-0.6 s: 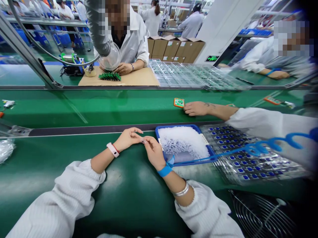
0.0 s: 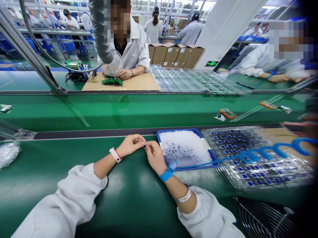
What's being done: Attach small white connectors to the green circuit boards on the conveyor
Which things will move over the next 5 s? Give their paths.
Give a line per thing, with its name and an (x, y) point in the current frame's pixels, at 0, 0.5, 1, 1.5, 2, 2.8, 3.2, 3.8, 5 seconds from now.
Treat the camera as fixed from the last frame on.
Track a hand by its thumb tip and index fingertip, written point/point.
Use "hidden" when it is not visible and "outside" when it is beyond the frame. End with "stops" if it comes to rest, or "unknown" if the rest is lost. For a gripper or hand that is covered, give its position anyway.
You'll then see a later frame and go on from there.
left hand: (147, 143)/(146, 143) (147, 144)/(146, 144) (144, 138)/(143, 138) (145, 138)/(144, 139) (146, 142)/(148, 143) (145, 148)/(150, 139) (142, 147)/(149, 135) (148, 156)/(151, 153) (137, 133)/(138, 132)
right hand: (147, 145)/(144, 145) (146, 144)/(145, 145) (149, 142)/(146, 141) (151, 141)/(145, 141) (147, 143)/(145, 142) (147, 143)/(146, 136) (138, 150)/(135, 147) (134, 156)/(131, 160) (181, 150)/(180, 152)

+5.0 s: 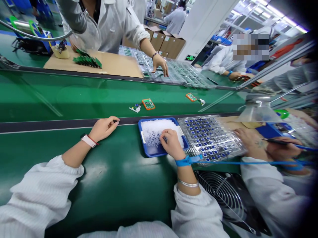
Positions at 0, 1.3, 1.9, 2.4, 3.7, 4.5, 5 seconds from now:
green circuit board in orange case: (148, 104) (148, 104) (122, 104) (120, 136) (113, 153) (115, 151) (119, 149)
left hand: (118, 123)/(119, 122) (126, 113)/(124, 108) (126, 111)/(124, 98) (119, 146)/(129, 131) (118, 142)/(119, 144) stops
right hand: (161, 137)/(160, 139) (164, 140)/(164, 142) (162, 136)/(162, 138) (162, 135)/(162, 137) (121, 142)/(121, 146) (147, 138)/(146, 140) (164, 143)/(163, 147)

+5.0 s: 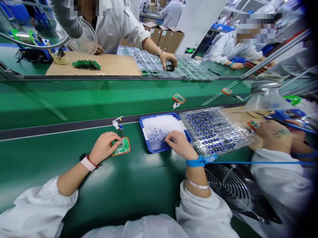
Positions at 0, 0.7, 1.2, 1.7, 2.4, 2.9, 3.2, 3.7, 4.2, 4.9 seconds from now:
green circuit board in orange case: (121, 147) (116, 149) (111, 152) (113, 153) (116, 152) (90, 85) (55, 101) stops
green circuit board in orange case: (179, 99) (179, 99) (179, 99) (179, 99) (179, 99) (179, 99) (179, 99) (179, 99) (100, 95) (126, 130)
left hand: (120, 142)/(120, 142) (124, 155)/(122, 142) (120, 143)/(120, 145) (119, 142)/(121, 145) (122, 158)/(122, 138) (102, 99)/(92, 86) (118, 106)/(112, 101) (119, 105)/(122, 104) (114, 109)/(106, 102) (122, 140)/(121, 127)
right hand: (166, 139)/(166, 143) (152, 138)/(152, 141) (123, 142)/(123, 146) (124, 142)/(124, 146) (131, 139)/(128, 141) (136, 137)/(130, 138) (135, 137)/(129, 139) (135, 136)/(129, 141) (136, 140)/(133, 142) (166, 137)/(166, 139)

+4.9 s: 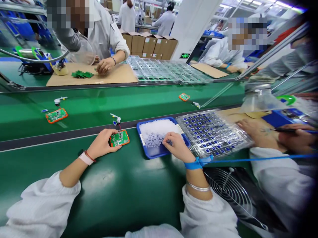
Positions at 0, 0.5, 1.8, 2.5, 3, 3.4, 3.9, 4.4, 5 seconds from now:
green circuit board in orange case: (119, 139) (117, 148) (99, 159) (105, 156) (108, 153) (108, 153) (102, 157) (106, 156) (106, 153)
left hand: (120, 146)/(118, 134) (119, 155)/(119, 142) (117, 143)/(119, 145) (116, 146)/(118, 149) (116, 144)/(117, 141) (116, 145)/(117, 141) (117, 144)/(119, 146) (118, 146)/(119, 149) (118, 153)/(119, 135)
right hand: (164, 142)/(164, 144) (163, 143)/(162, 146) (126, 143)/(126, 147) (122, 146)/(121, 150) (161, 141)/(160, 143) (161, 145)/(162, 148) (126, 145)/(125, 148) (121, 147)/(121, 150) (131, 136)/(128, 137)

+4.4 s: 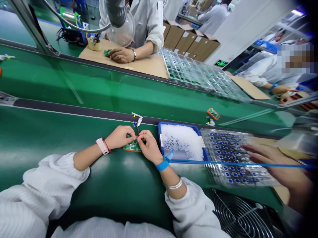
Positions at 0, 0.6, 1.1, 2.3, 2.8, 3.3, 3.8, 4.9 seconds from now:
green circuit board in orange case: (132, 145) (140, 144) (130, 98) (38, 81) stops
left hand: (135, 137)/(136, 141) (136, 145)/(140, 127) (128, 104)/(126, 90) (141, 116)/(139, 108) (134, 115)/(132, 105) (129, 117)/(123, 107) (112, 101)/(109, 93) (102, 104)/(96, 97)
right hand: (139, 139)/(138, 142) (153, 132)/(149, 131) (154, 131)/(149, 130) (150, 131)/(143, 134) (148, 132)/(142, 135) (146, 133)/(140, 137) stops

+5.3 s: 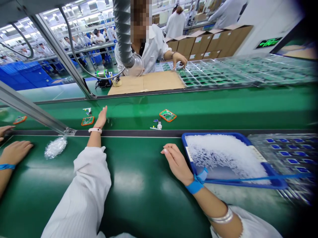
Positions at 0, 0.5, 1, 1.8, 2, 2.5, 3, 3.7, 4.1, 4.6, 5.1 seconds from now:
green circuit board in orange case: (168, 116) (168, 116) (168, 116) (145, 117) (162, 128) (161, 161) (155, 168) (156, 167) (158, 166) (160, 165) (157, 168)
left hand: (109, 111)/(110, 108) (147, 119)/(142, 121) (135, 121)/(136, 118) (139, 120)/(133, 114) (154, 134)/(149, 122) (155, 170)/(159, 156) (160, 160)/(161, 163) (159, 159)/(160, 163) (161, 178)/(158, 161) (163, 178)/(160, 160) (163, 159)/(164, 161)
right hand: (166, 149)/(161, 154) (164, 150)/(161, 155) (163, 151)/(163, 156) (212, 157)/(211, 158) (220, 167)/(221, 171) (216, 170)/(217, 176) (162, 160)/(162, 163) (164, 161)/(164, 165) (192, 161)/(191, 164) (214, 169)/(215, 174) (166, 160)/(165, 163)

